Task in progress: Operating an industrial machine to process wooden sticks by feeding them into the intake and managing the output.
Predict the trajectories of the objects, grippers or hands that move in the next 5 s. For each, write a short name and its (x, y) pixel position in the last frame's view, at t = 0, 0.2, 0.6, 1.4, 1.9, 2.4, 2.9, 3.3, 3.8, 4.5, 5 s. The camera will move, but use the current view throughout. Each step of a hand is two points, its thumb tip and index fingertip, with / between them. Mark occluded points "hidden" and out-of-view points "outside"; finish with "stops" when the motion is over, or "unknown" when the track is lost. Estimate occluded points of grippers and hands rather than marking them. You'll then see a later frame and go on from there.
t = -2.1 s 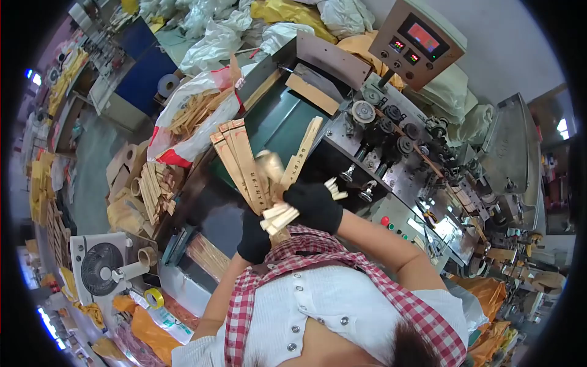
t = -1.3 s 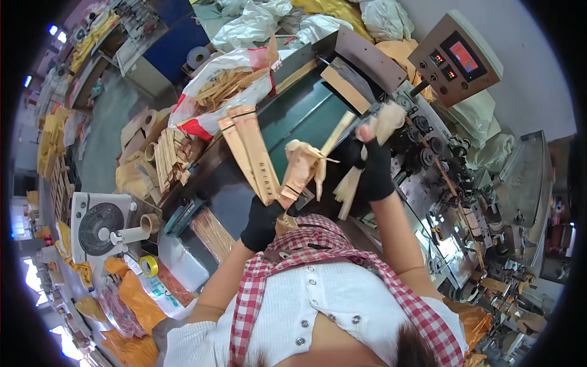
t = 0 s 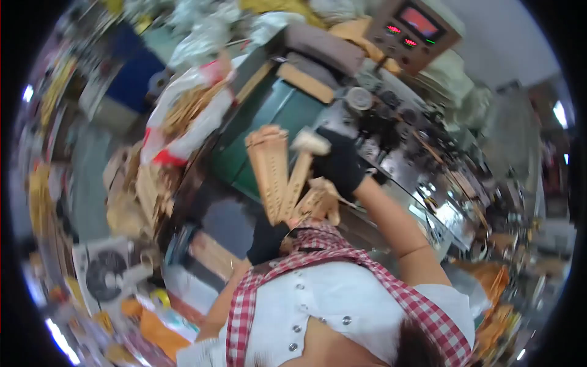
bunch of brown paper stick sleeves: (284, 188) (282, 179) (377, 185) (436, 206) (439, 206) (436, 221) (429, 228) (423, 225) (423, 225) (420, 225) (408, 224)
bunch of bare wooden sticks: (314, 147) (303, 217) (418, 199) (522, 208) hidden hidden hidden hidden hidden hidden hidden
bunch of bare wooden sticks: hidden hidden hidden hidden hidden hidden hidden hidden hidden (449, 210) (460, 213)
left hand: (292, 221)/(287, 208) (286, 215)/(288, 204) (374, 220)/(375, 199) (428, 237)/(427, 225) (436, 241)/(433, 225) (428, 249)/(425, 238) (413, 252)/(408, 240) (412, 250)/(409, 243) (408, 247)/(405, 236) (407, 250)/(405, 241) (398, 249)/(398, 244)
right hand: (304, 152)/(308, 147) (296, 205)/(293, 198) (411, 206)/(410, 198) (518, 210)/(526, 202) (525, 147)/(525, 143) (463, 209)/(461, 206) (452, 218)/(456, 218) (443, 217)/(447, 213) (452, 214)/(456, 208) (453, 208)/(445, 203) (451, 221)/(445, 212)

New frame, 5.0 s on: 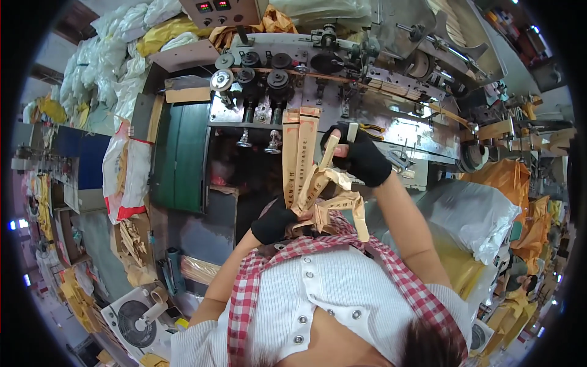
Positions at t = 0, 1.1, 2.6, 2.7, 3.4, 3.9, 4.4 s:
bunch of brown paper stick sleeves: (310, 176) (294, 175) (315, 172) (318, 172) (327, 174) stops
bunch of bare wooden sticks: (352, 135) (322, 181) (359, 124) (348, 134) (364, 133) (353, 128) (363, 131)
left hand: (305, 209)/(310, 203) (299, 216)/(303, 203) (309, 206)/(305, 190) (312, 205)/(306, 186) (318, 203)/(313, 184) stops
right hand: (335, 152)/(326, 145) (316, 172)/(319, 166) (335, 122)/(338, 122) (327, 130)/(335, 125) (349, 128)/(363, 113) (331, 128)/(342, 121) (337, 139)/(343, 134)

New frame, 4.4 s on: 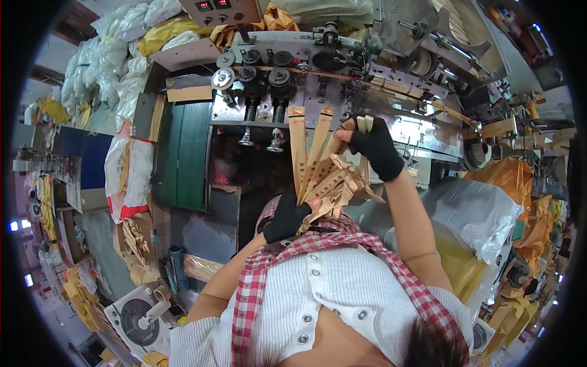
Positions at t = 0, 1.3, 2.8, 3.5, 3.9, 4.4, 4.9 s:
bunch of brown paper stick sleeves: (326, 172) (320, 181) (315, 179) (316, 180) (325, 178) (310, 147) (313, 187)
bunch of bare wooden sticks: (365, 130) (339, 137) (332, 131) (331, 138) (416, 89) (332, 163) (317, 139)
left hand: (318, 200)/(314, 181) (313, 204)/(311, 196) (310, 208)/(305, 181) (310, 203)/(301, 176) (312, 212)/(311, 187) (309, 216)/(312, 198) (314, 212)/(316, 191)
right hand: (339, 138)/(345, 133) (321, 141)/(323, 144) (316, 140)/(317, 138) (318, 149)/(317, 146) (417, 44)/(408, 46) (302, 175)/(299, 169) (300, 148)/(311, 146)

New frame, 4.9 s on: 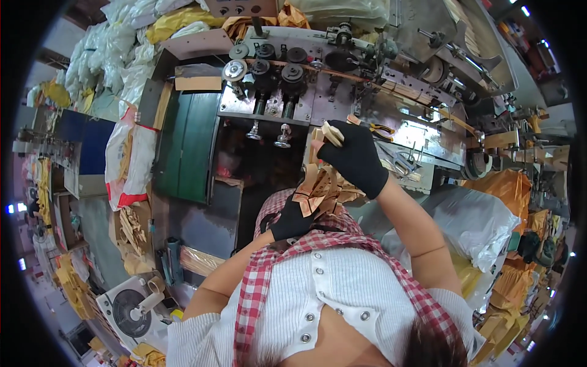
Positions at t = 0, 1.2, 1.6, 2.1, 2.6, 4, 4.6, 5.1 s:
bunch of brown paper stick sleeves: (324, 183) (317, 172) (329, 174) (322, 173) (308, 167) (319, 184) (323, 184) (331, 185)
bunch of bare wooden sticks: (334, 136) (427, 117) (388, 123) (380, 132) (335, 181) (383, 142) (391, 137) (401, 142)
left hand: (321, 209)/(325, 188) (310, 213)/(310, 203) (310, 210)/(320, 201) (307, 204)/(311, 198) (304, 211)/(307, 192) (302, 210)/(306, 197) (300, 211)/(309, 196) (307, 218)/(311, 209)
right hand: (317, 144)/(327, 143) (447, 78)/(444, 85) (375, 116)/(369, 118) (363, 126)/(359, 126) (331, 185)/(332, 174) (355, 148)/(357, 146) (370, 143)/(368, 143) (386, 127)/(385, 120)

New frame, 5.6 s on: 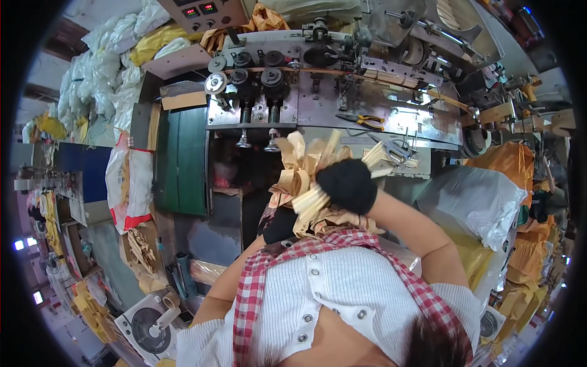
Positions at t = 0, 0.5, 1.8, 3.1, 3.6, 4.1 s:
bunch of brown paper stick sleeves: (305, 179) (313, 187) (315, 188) (173, 197) (120, 179) hidden
bunch of bare wooden sticks: (339, 182) (354, 137) (356, 147) (342, 171) (275, 158) (250, 161)
left hand: (305, 212)/(308, 197) (313, 200)/(311, 183) (303, 212)/(310, 196) (175, 192)/(181, 180) (111, 184)/(115, 174) (123, 192)/(121, 188)
right hand: (324, 178)/(322, 173) (334, 141)/(323, 137) (334, 150)/(336, 150) (335, 175)/(335, 173) (267, 160)/(272, 165) (242, 171)/(251, 167)

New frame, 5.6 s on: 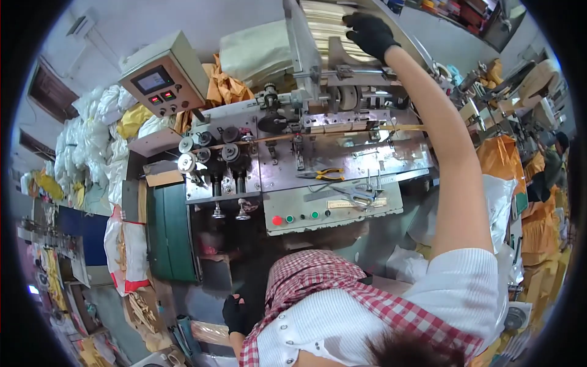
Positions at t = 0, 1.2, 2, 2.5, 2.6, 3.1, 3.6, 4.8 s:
left hand: (241, 300)/(237, 298) (308, 250)/(306, 232) (310, 231)/(306, 220) (309, 229)/(306, 219) (310, 229)/(305, 218) (310, 231)/(306, 218) (311, 230)/(306, 217) (298, 236)/(284, 223)
right hand: (347, 31)/(342, 19) (376, 262)/(376, 253) (432, 238)/(432, 232) (407, 252)/(409, 248) (409, 254)/(410, 249) (407, 253)/(408, 249) (407, 251)/(409, 248) (420, 227)/(422, 226)

